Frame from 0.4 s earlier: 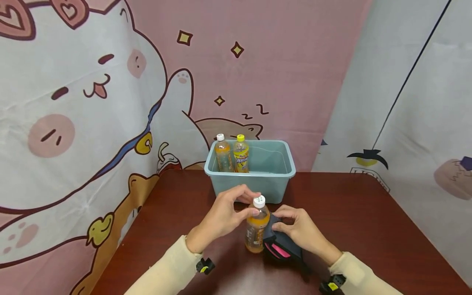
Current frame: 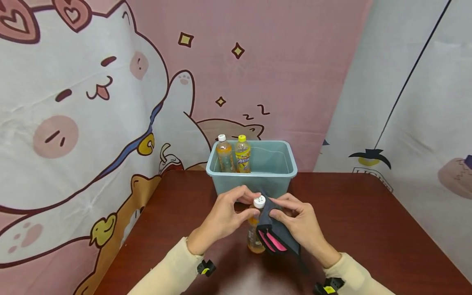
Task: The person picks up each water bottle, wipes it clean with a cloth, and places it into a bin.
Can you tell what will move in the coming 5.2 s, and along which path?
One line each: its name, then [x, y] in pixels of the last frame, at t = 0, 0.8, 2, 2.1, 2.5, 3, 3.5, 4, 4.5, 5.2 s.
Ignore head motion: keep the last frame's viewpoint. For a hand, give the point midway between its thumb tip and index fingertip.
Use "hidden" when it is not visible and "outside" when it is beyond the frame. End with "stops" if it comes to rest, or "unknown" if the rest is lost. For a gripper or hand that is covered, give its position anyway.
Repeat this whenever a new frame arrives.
dark gray and pink cloth: [277, 230] [275, 228] [283, 251] [282, 251] [282, 241] [279, 226] [278, 224] [284, 234] [283, 249] [282, 246]
right hand: [275, 207] [273, 216] [272, 243] [272, 242] [273, 231] [271, 214] [270, 213] [275, 226] [273, 242] [272, 234]

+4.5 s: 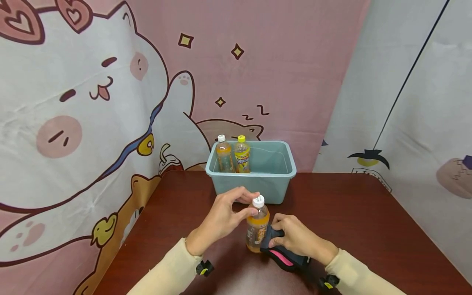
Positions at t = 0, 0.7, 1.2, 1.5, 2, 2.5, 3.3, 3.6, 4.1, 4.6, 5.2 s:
dark gray and pink cloth: [282, 249] [281, 246] [281, 227] [277, 219] [281, 218] [287, 213] [274, 216] [272, 218] [275, 224] [276, 241] [278, 243]
right hand: [272, 242] [271, 233] [274, 217] [270, 209] [276, 207] [285, 201] [270, 201] [268, 205] [271, 214] [270, 231] [269, 232]

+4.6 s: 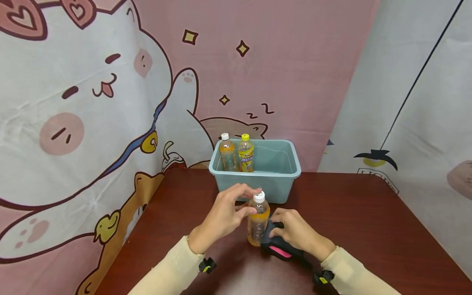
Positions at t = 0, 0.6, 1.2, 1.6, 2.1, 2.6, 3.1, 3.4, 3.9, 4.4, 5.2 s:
dark gray and pink cloth: [280, 242] [281, 244] [280, 233] [279, 221] [274, 220] [276, 221] [277, 238] [282, 244] [282, 246] [281, 240] [275, 220]
right hand: [273, 231] [272, 232] [273, 219] [274, 208] [270, 205] [273, 207] [274, 225] [274, 234] [274, 235] [273, 226] [271, 203]

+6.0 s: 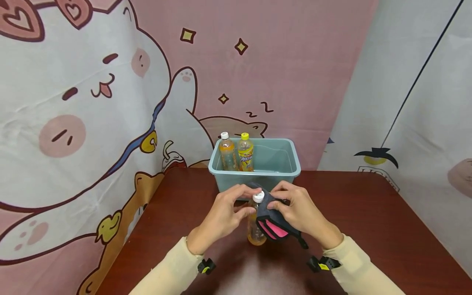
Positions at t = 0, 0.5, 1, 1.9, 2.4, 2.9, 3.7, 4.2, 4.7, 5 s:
dark gray and pink cloth: [275, 217] [278, 222] [279, 237] [281, 241] [280, 227] [275, 220] [286, 211] [284, 215] [274, 219] [273, 219]
right hand: [271, 204] [274, 208] [274, 223] [273, 227] [275, 211] [271, 202] [288, 198] [283, 200] [269, 202] [269, 205]

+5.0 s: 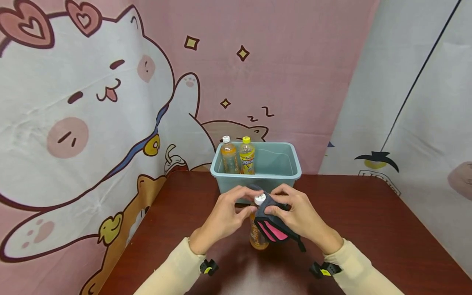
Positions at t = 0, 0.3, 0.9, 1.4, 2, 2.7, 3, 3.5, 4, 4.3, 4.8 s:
dark gray and pink cloth: [274, 220] [277, 223] [280, 242] [281, 242] [281, 236] [274, 225] [272, 223] [271, 225] [281, 231] [284, 242] [284, 244]
right hand: [270, 207] [274, 211] [275, 232] [274, 237] [275, 222] [270, 205] [271, 204] [269, 207] [276, 219] [275, 233] [275, 236]

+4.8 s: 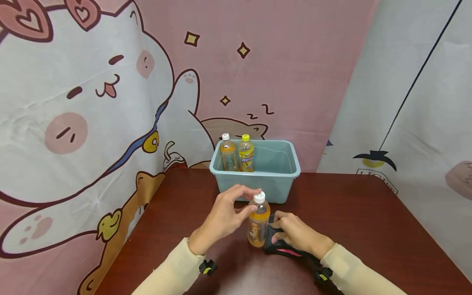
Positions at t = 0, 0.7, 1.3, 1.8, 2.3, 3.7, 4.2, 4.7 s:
dark gray and pink cloth: [282, 242] [282, 231] [277, 218] [278, 218] [284, 228] [283, 243] [283, 227] [279, 220]
right hand: [274, 234] [275, 219] [269, 206] [270, 207] [275, 217] [273, 231] [274, 215] [271, 207]

